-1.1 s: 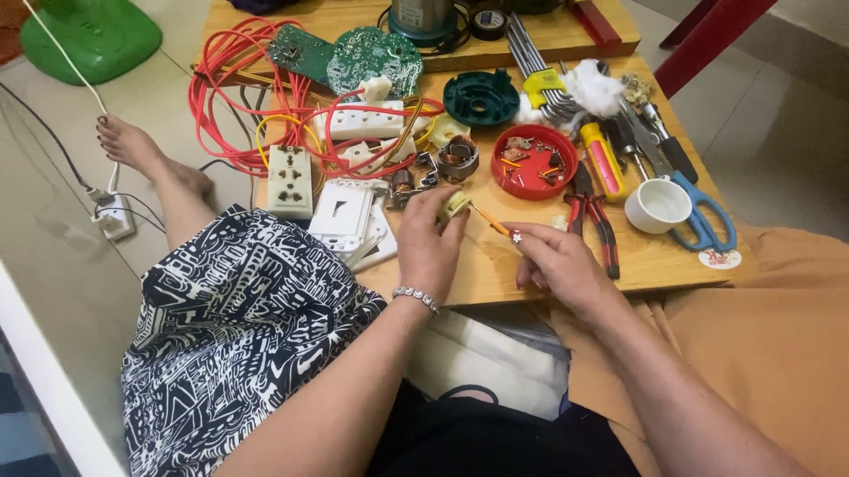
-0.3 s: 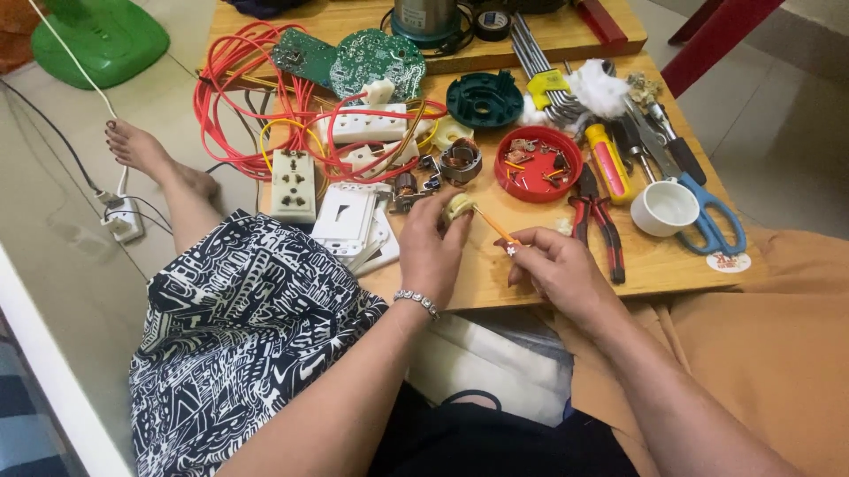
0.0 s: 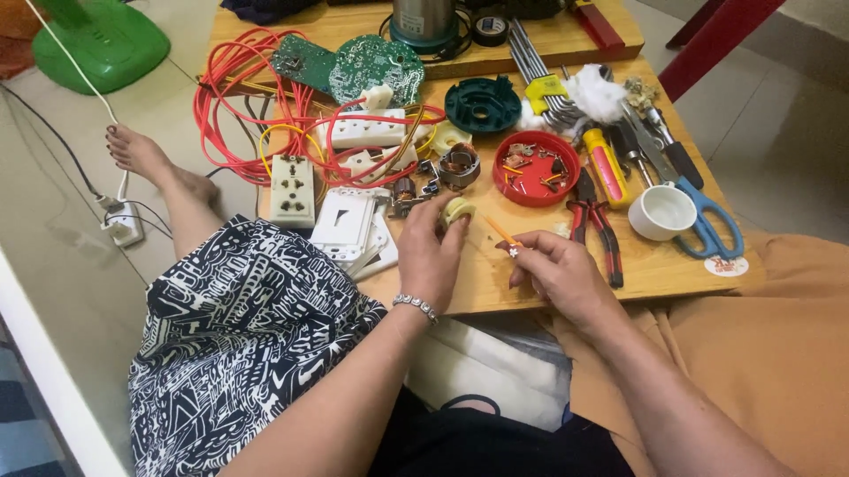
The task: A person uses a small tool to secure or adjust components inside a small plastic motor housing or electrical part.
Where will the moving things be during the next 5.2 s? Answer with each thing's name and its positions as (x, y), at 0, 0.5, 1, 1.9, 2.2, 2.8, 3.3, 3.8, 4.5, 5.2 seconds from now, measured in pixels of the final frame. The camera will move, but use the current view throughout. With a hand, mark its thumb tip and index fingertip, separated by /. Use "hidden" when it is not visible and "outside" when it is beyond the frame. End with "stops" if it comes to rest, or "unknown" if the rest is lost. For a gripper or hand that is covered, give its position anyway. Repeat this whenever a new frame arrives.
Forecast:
small round cream plastic housing: (458, 211) (455, 209) (469, 220) (485, 239) stops
small orange screwdriver: (500, 232) (505, 220) (521, 210) stops
left hand: (466, 224)/(456, 196) (464, 215)/(449, 190) (473, 213)/(466, 197) (482, 222)/(485, 216) stops
right hand: (517, 255)/(507, 246) (498, 237)/(503, 230) (511, 230)/(515, 228) (500, 237)/(503, 229) (500, 241)/(503, 232) (499, 237)/(506, 229) (502, 236)/(507, 231) (508, 228)/(510, 229) (505, 234)/(507, 229) (503, 236)/(506, 228)

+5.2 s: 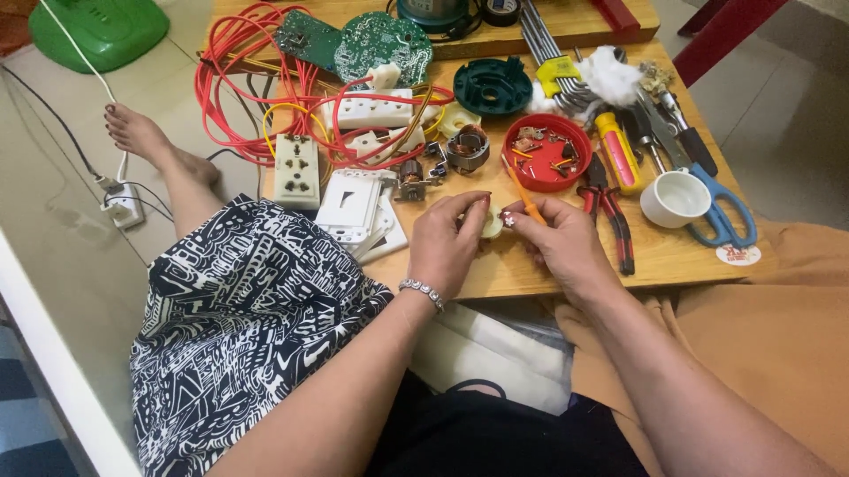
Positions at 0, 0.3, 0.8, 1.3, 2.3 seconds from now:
small round cream plastic housing: (488, 224) (488, 224) (484, 217) (475, 206) (462, 204)
small orange screwdriver: (525, 196) (525, 196) (528, 190) (521, 206) (510, 209)
left hand: (484, 207)/(488, 199) (485, 205)/(488, 198) (487, 209)/(487, 186) (472, 204)/(466, 181) (474, 205)/(467, 179)

